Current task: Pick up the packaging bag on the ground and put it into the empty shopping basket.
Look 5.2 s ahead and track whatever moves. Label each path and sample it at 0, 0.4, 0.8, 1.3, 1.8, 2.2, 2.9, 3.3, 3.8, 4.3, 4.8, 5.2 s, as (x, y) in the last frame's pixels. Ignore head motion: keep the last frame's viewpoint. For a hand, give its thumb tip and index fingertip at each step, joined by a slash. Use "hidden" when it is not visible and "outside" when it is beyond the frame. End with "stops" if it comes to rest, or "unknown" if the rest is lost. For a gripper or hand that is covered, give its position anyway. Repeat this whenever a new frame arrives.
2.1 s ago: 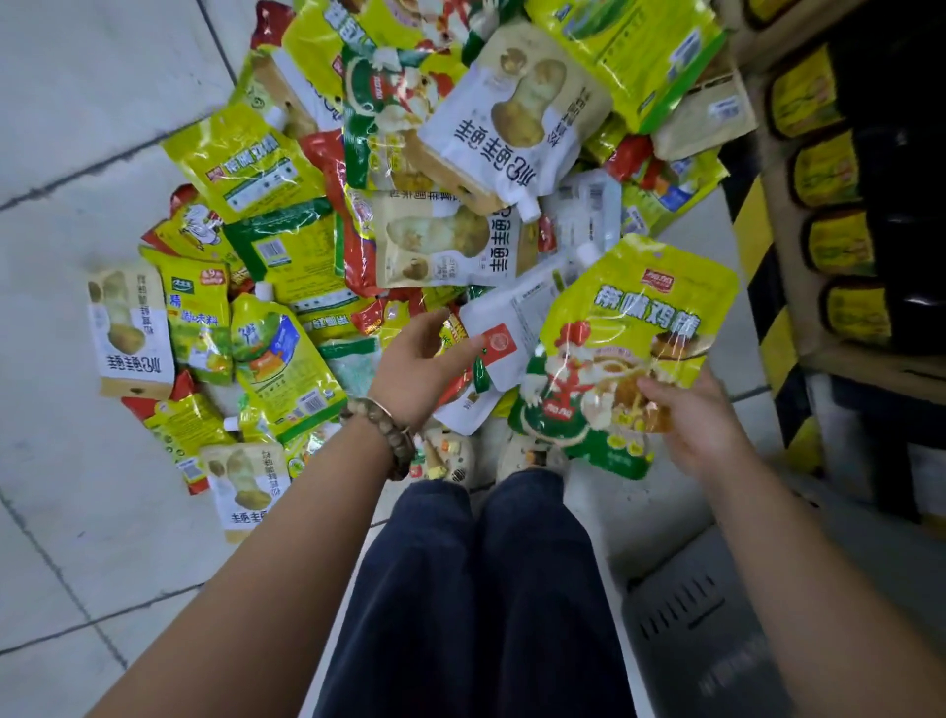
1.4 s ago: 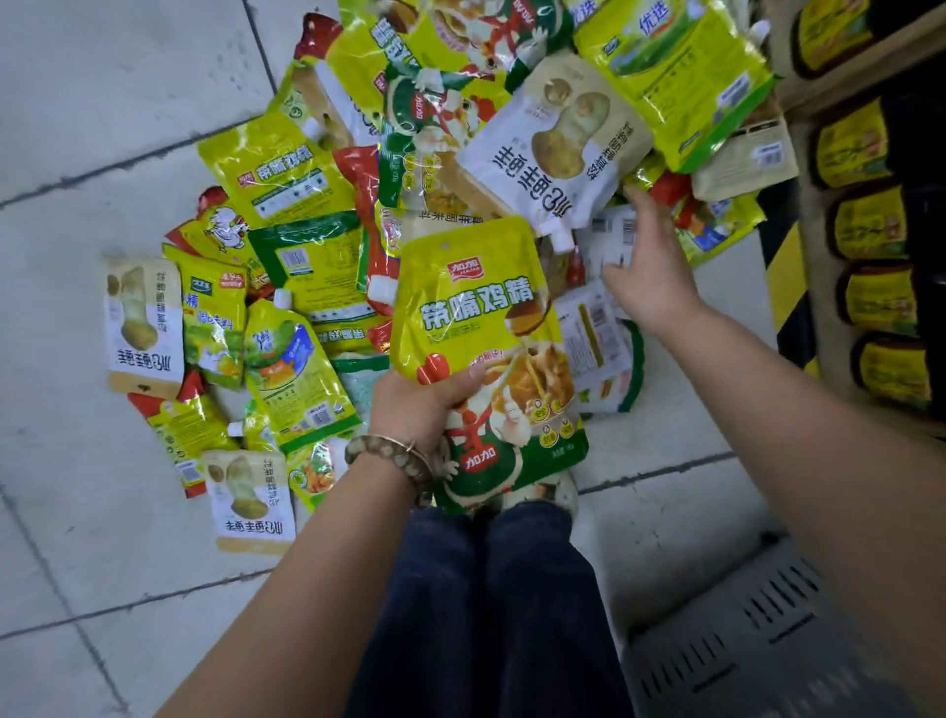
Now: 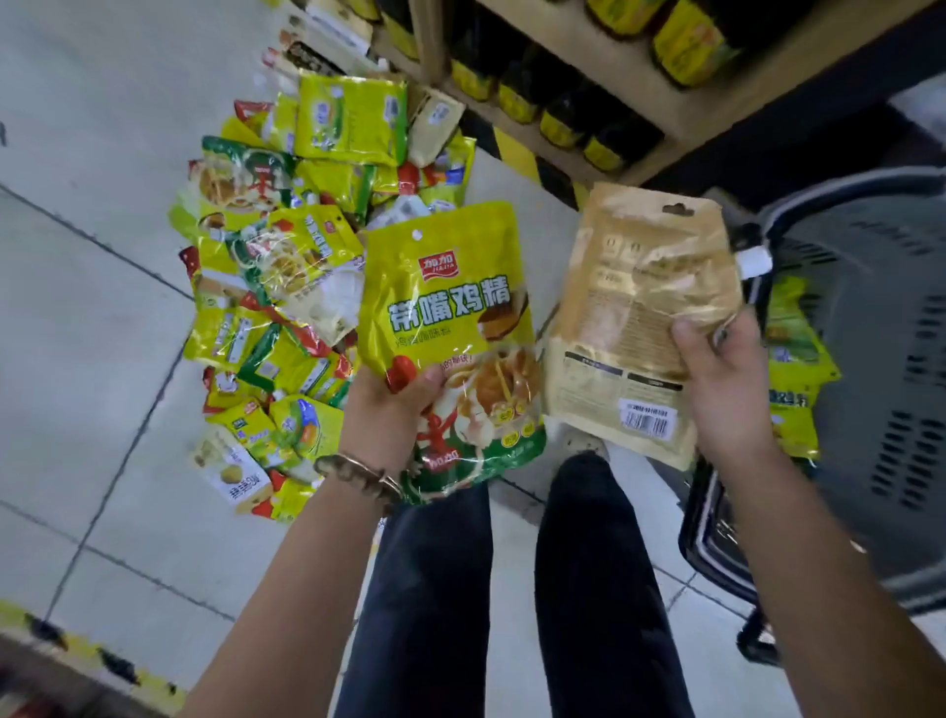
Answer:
yellow-green chicken bouillon spout pouch: (451, 348) (736, 372) (709, 396) (676, 403) (654, 387) (675, 384) hidden hidden hidden hidden hidden hidden
tan and white mushroom seasoning pouch: (643, 318) outside (837, 438) (790, 429) (765, 413) (779, 417) (775, 427) stops
yellow spout pouch with blue and orange label: (310, 426) (310, 426) (310, 426) (310, 426) (310, 426) (310, 426) (310, 426) (310, 426) (323, 431) (356, 475) (340, 488) (341, 500)
white and green MSG bag: (364, 408) (364, 408) (364, 408) (364, 408) (364, 408) (364, 408) (364, 408) (364, 408) (364, 408) (371, 409) (377, 410) (363, 443)
left hand: (441, 363)/(431, 375) (830, 433)/(782, 398) (761, 408)/(740, 392) (721, 462)/(743, 399) (687, 432)/(729, 392) (728, 443)/(739, 390) (489, 510)/(446, 451) (369, 511)/(330, 490) (326, 472)/(313, 463) (352, 480)/(357, 462) (334, 504)/(333, 487) (326, 519)/(320, 504)
right hand: (677, 324)/(685, 297) outside (869, 436)/(858, 433) (798, 476)/(804, 417) (746, 446)/(759, 402) (767, 460)/(788, 406) (544, 483)/(558, 428) (398, 468)/(396, 435) (318, 422)/(323, 397) (367, 465)/(354, 455) (371, 424)/(383, 376) (366, 440)/(359, 439)

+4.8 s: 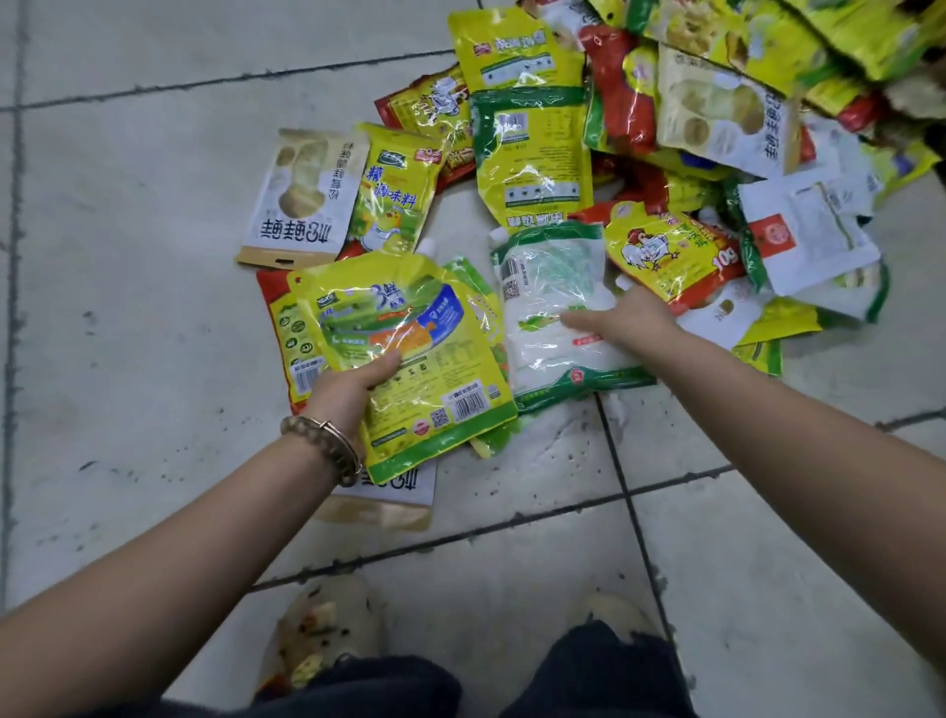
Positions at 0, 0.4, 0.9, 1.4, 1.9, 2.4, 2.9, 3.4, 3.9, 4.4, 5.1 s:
yellow spout pouch with blue and orange label: (406, 360) (409, 364) (340, 336) (291, 335) (378, 239) hidden hidden outside outside outside hidden
white and green MSG bag: (562, 314) (580, 287) (434, 359) (402, 374) (498, 303) hidden hidden outside outside outside hidden
lime green chicken essence spout pouch: (480, 303) (480, 303) (487, 328) (490, 342) (712, 301) hidden hidden outside outside outside hidden
left hand: (403, 351)/(378, 362) (402, 332)/(349, 355) (422, 354)/(409, 345) (394, 367)/(375, 346) (475, 238)/(432, 271) unknown
right hand: (558, 310)/(616, 280) (596, 282)/(603, 260) (455, 352)/(460, 330) (465, 351)/(495, 341) (679, 321)/(709, 285) unknown

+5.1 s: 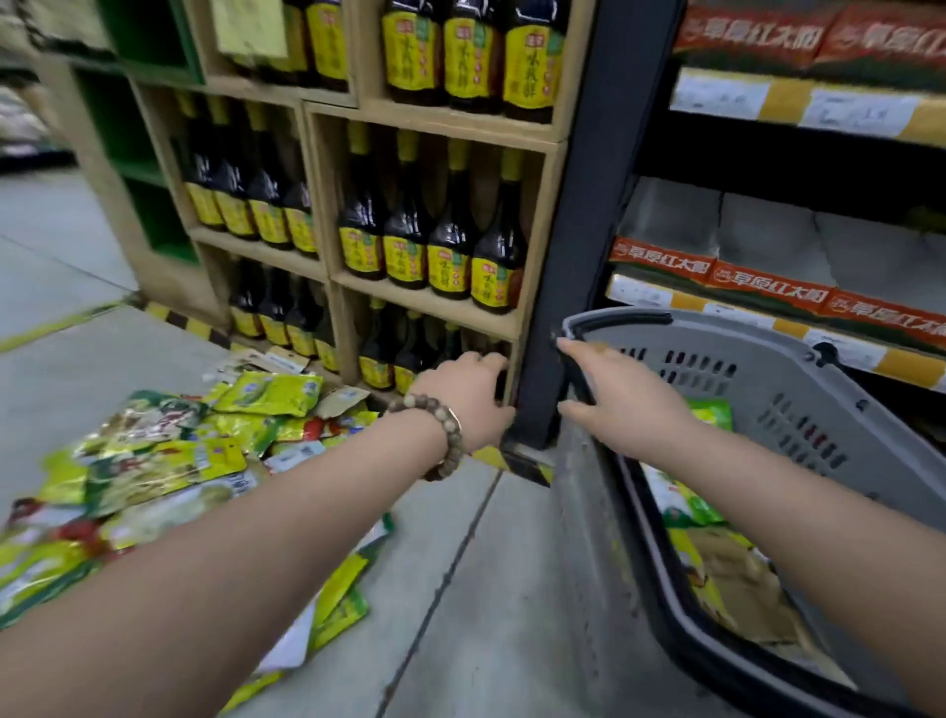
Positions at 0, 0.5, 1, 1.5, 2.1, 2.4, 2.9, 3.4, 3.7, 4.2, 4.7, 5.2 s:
white matsutake pouch with red logo: (312, 521) (312, 521) (308, 516) (239, 572) (99, 664) (83, 688) (44, 709) outside (65, 708) (24, 685) (36, 682) (47, 679)
red and yellow rooster seasoning bag: (228, 618) (228, 618) (228, 618) (228, 618) (228, 618) (208, 623) (191, 632) (198, 650) (159, 609) (104, 701) outside outside
white mushroom seasoning spout pouch: (266, 642) (266, 642) (266, 642) (266, 642) (266, 642) (266, 642) (266, 642) (266, 642) (266, 642) (251, 630) (276, 619) (281, 610)
left hand: (516, 402)/(507, 355) (214, 512)/(201, 487) (195, 592)/(193, 574) (216, 600)/(189, 570) (94, 680)/(77, 674) (70, 713)/(60, 703) outside outside outside (119, 698)/(103, 695) outside/(98, 714) outside/(113, 707)
right hand: (555, 398)/(553, 330) (306, 504)/(312, 462) (276, 548)/(290, 535) (220, 523)/(195, 525) (220, 663)/(208, 606) (212, 668)/(205, 630) (235, 522)/(215, 528) (204, 638)/(232, 594) (192, 597)/(197, 583) (198, 597)/(213, 599) (230, 624)/(274, 544) (296, 588)/(328, 567)

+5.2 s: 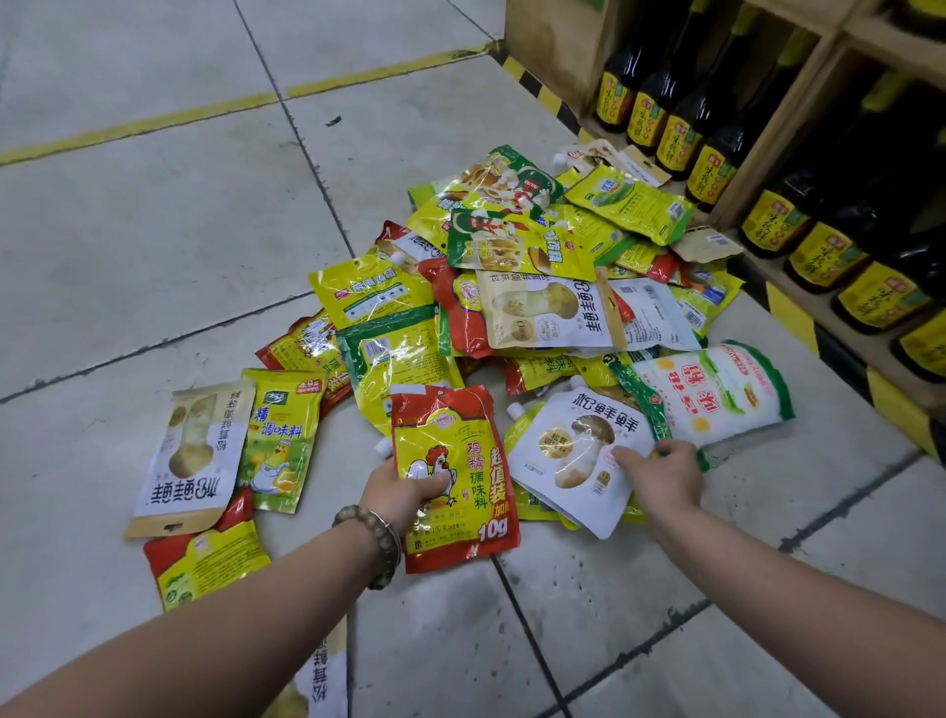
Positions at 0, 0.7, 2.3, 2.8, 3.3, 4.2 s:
red and yellow rooster seasoning bag: (452, 477) (458, 441) hidden hidden hidden hidden
white mushroom seasoning spout pouch: (581, 453) (605, 427) hidden hidden hidden hidden
white and green MSG bag with red lettering: (702, 394) (702, 394) (702, 394) (702, 394) (702, 394) (786, 363)
left hand: (451, 477)/(445, 456) (449, 436)/(448, 430) unknown
right hand: (617, 448)/(653, 445) (621, 430)/(623, 402) unknown

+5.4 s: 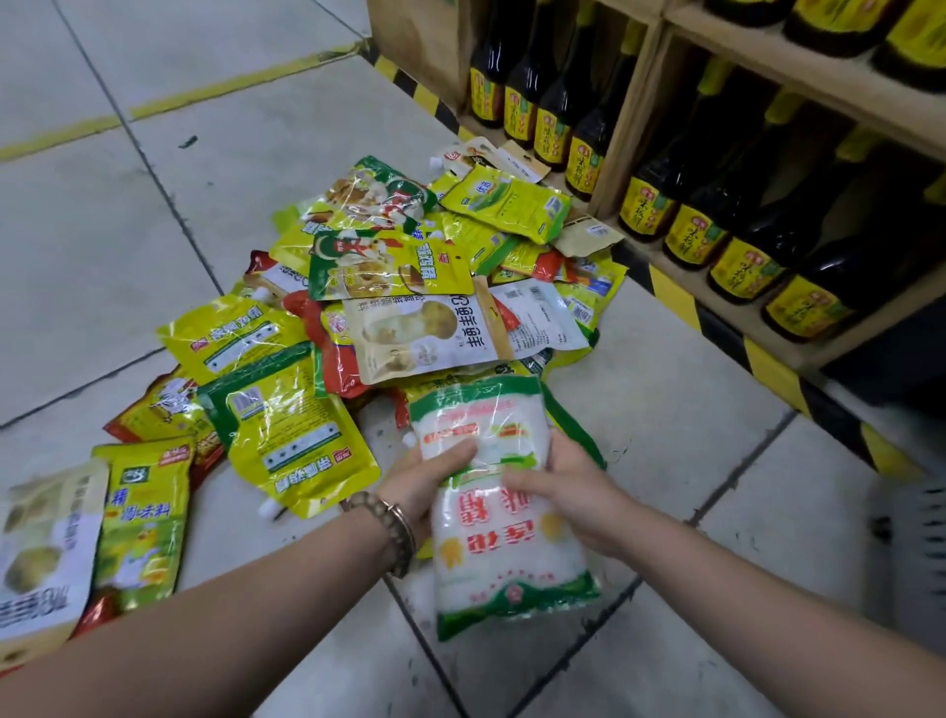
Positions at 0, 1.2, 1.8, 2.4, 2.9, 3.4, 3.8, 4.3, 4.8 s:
white and green MSG bag with red lettering: (500, 503) (359, 441) (329, 464) (379, 375) hidden outside outside outside outside
yellow-green chicken bouillon spout pouch: hidden (433, 491) (399, 505) (488, 454) hidden outside outside outside outside
yellow spout pouch with blue and orange label: (444, 532) (444, 532) (517, 495) (757, 446) hidden outside outside outside outside
left hand: (480, 447)/(483, 437) (414, 450)/(403, 454) (379, 472)/(372, 469) (449, 389)/(438, 379) unknown
right hand: (494, 482)/(499, 443) (463, 442)/(452, 437) (483, 474)/(502, 437) (755, 470)/(789, 465) unknown

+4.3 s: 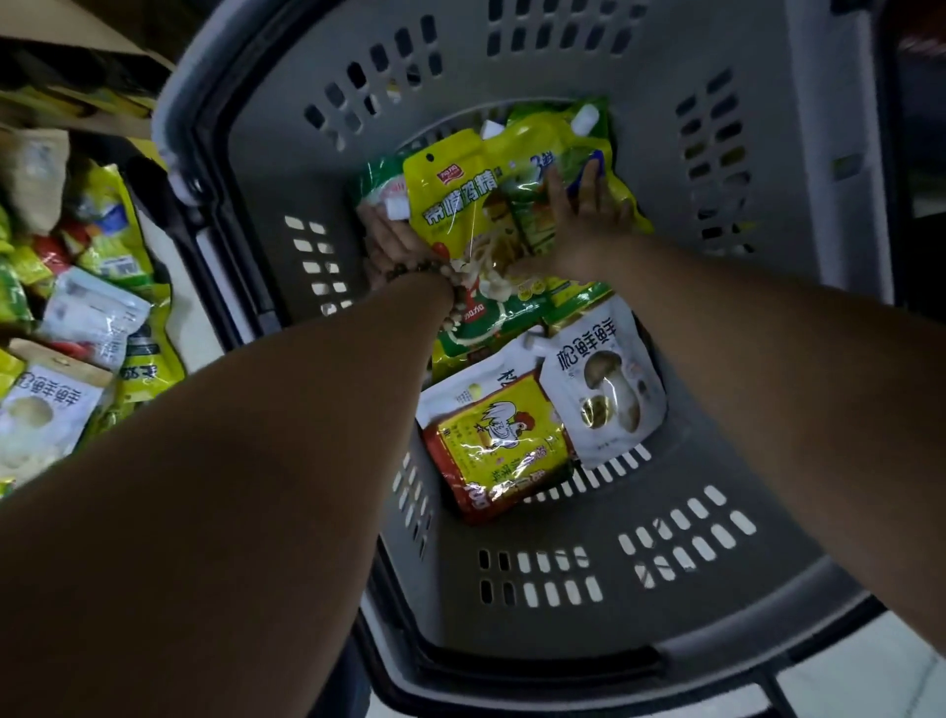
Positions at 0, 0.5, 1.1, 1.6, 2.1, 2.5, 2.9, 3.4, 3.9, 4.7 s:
white and green MSG bag with red lettering: (384, 185) (347, 201) hidden hidden hidden hidden hidden hidden hidden hidden
yellow-green chicken bouillon spout pouch: (473, 240) (435, 222) hidden hidden hidden hidden hidden hidden hidden hidden
yellow-green chicken bouillon spout pouch: outside outside outside outside outside outside (6, 420) (17, 421) (17, 428) outside
left hand: (458, 258)/(358, 207) (487, 287)/(437, 247) outside outside outside outside outside outside/(7, 451) outside/(10, 446) outside
right hand: (503, 273)/(552, 163) (486, 310)/(540, 220) (57, 488)/(53, 427) outside/(10, 423) (24, 417)/outside outside outside outside outside outside

